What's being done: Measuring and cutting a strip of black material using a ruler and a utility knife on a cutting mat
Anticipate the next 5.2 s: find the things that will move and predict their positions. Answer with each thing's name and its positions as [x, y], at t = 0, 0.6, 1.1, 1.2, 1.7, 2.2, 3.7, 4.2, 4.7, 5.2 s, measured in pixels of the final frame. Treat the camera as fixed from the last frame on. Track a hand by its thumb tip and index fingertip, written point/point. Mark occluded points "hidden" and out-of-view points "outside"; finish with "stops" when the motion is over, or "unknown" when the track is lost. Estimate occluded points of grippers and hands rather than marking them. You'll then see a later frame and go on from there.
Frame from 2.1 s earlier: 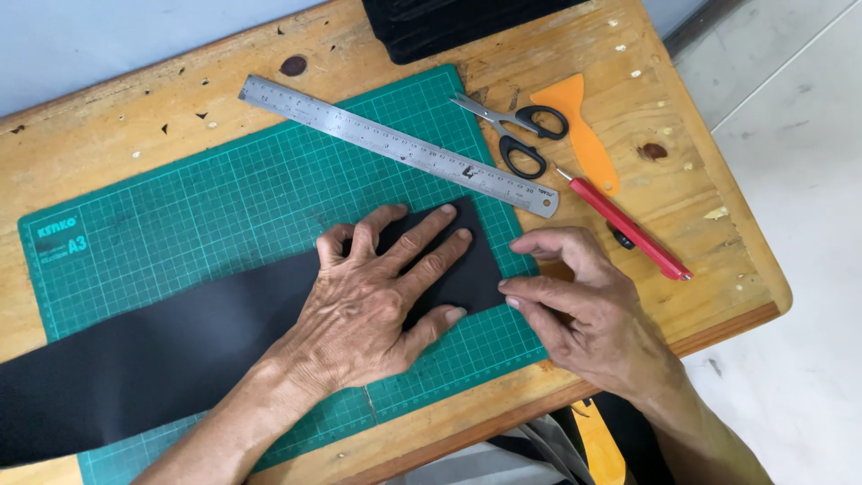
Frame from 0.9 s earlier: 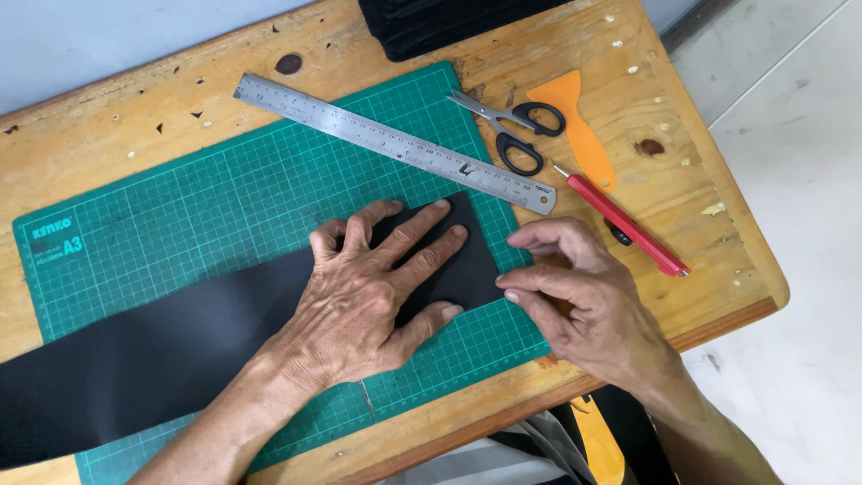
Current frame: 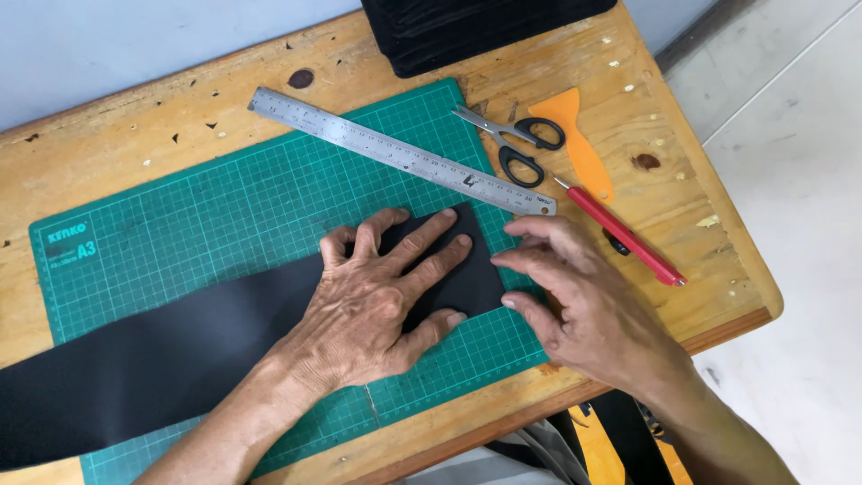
left hand: [455, 321]/[465, 239] [458, 321]/[465, 241] [457, 324]/[462, 242] [456, 321]/[458, 236] [269, 371]/[262, 292] [257, 384]/[248, 304] [440, 328]/[461, 252] [441, 327]/[461, 253] [440, 330]/[459, 256] [401, 333]/[412, 267]
right hand: [504, 299]/[494, 263] [502, 304]/[484, 270] [477, 298]/[481, 277] [478, 299]/[474, 270] [483, 298]/[451, 262] [479, 295]/[456, 260] [482, 291]/[467, 282] [487, 292]/[470, 276] [471, 298]/[469, 283] [460, 299]/[465, 282]

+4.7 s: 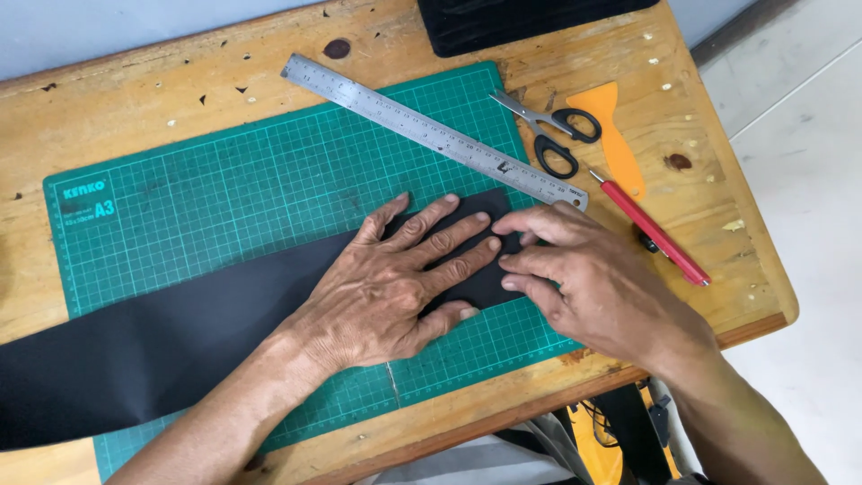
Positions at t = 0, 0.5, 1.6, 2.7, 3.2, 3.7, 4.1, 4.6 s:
left hand: [471, 314]/[495, 241] [433, 314]/[447, 248] [292, 359]/[317, 293] [240, 374]/[255, 312] [243, 372]/[258, 307] [245, 367]/[257, 304] [246, 368]/[260, 304] [237, 372]/[257, 308]
right hand: [504, 284]/[499, 269] [491, 284]/[496, 268] [489, 287]/[495, 268] [492, 283]/[489, 269] [507, 281]/[493, 263] [508, 281]/[491, 261] [509, 282]/[495, 269] [469, 294]/[451, 227]

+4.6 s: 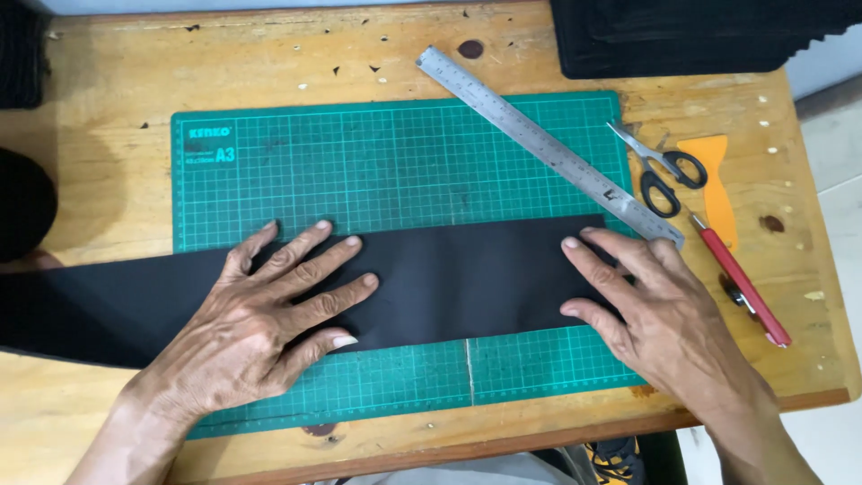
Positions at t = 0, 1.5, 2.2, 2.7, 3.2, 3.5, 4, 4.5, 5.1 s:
steel ruler: [550, 150] [550, 150] [550, 150] [550, 150] [547, 147] [547, 149] [449, 203] [387, 259] [323, 275]
left hand: [344, 340]/[373, 282] [339, 346]/[363, 285] [343, 347]/[349, 287] [347, 346]/[358, 283] [331, 335]/[346, 287] [329, 339]/[334, 292] [329, 339]/[334, 295] [326, 341]/[329, 298] [337, 343]/[334, 289]
right hand: [563, 309]/[566, 242] [573, 308]/[574, 252] [577, 310]/[577, 251] [625, 243]/[620, 218] [591, 195]/[601, 166] [586, 192]/[603, 204] [472, 296]/[480, 310] [397, 332]/[405, 282] [421, 338]/[422, 288]

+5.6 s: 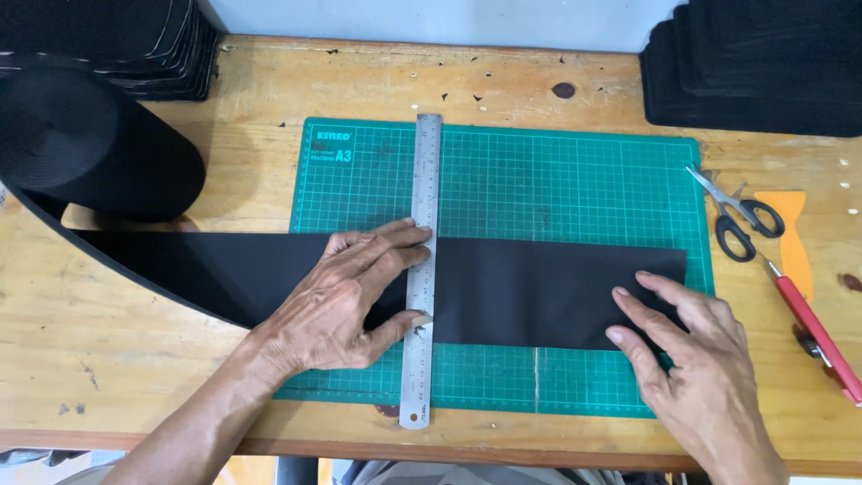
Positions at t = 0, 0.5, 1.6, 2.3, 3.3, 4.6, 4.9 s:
left hand: [426, 322]/[428, 257] [425, 322]/[429, 256] [426, 321]/[430, 254] [418, 336]/[424, 262] [415, 364]/[422, 260] [417, 364]/[422, 259] [420, 357]/[424, 259]
right hand: [615, 334]/[615, 295] [613, 333]/[616, 297] [614, 334]/[614, 296] [614, 329]/[617, 296] [615, 327]/[618, 294] [467, 435]/[471, 384] [415, 450]/[402, 397]

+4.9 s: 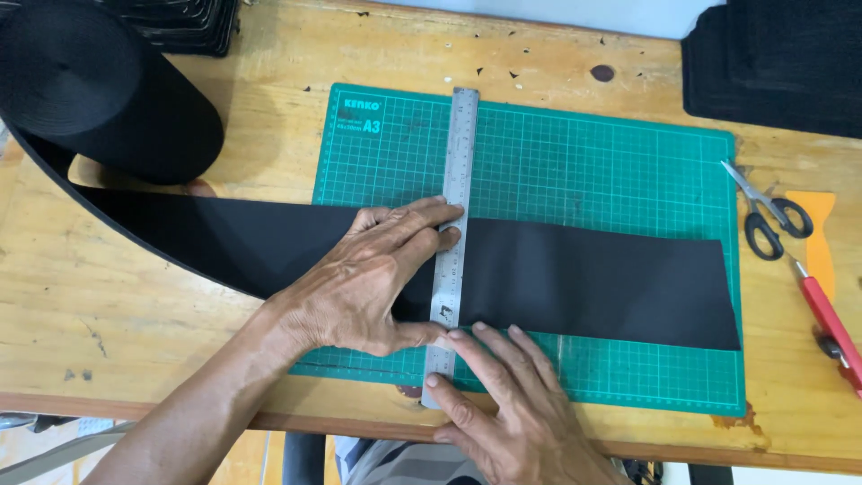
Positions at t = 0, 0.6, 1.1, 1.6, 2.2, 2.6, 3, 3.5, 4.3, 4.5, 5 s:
right hand: [434, 431]/[427, 378] [438, 407]/[447, 329] [424, 406]/[445, 328] [423, 408]/[447, 329] [423, 408]/[445, 330] [426, 408]/[445, 329] [471, 386]/[485, 340] [428, 415]/[458, 344] stops

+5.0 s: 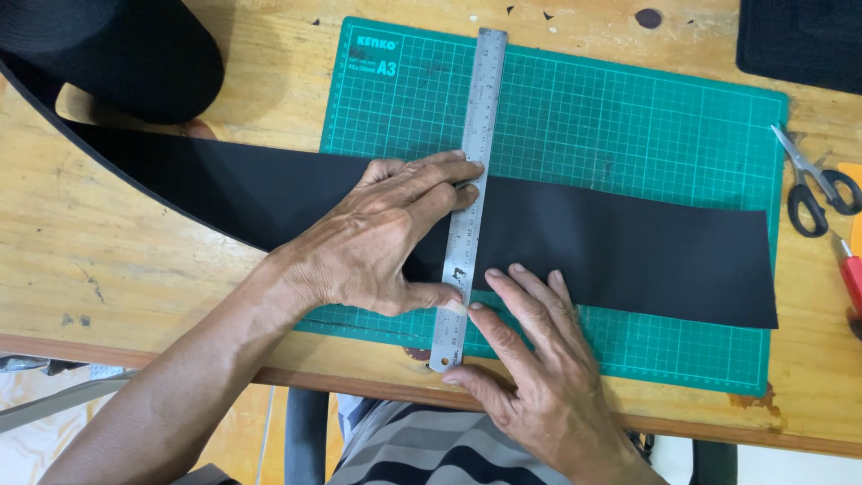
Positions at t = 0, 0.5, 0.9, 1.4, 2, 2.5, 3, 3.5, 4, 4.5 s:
left hand: [459, 305]/[475, 195] [461, 300]/[475, 198] [462, 294]/[479, 194] stops
right hand: [441, 377]/[469, 307] [442, 374]/[466, 298] [440, 377]/[470, 300] [438, 378]/[468, 303] [439, 378]/[467, 306] [442, 377]/[469, 305] [443, 378]/[469, 304] [443, 378]/[471, 302] [447, 377]/[462, 309] [759, 302]/[792, 264]

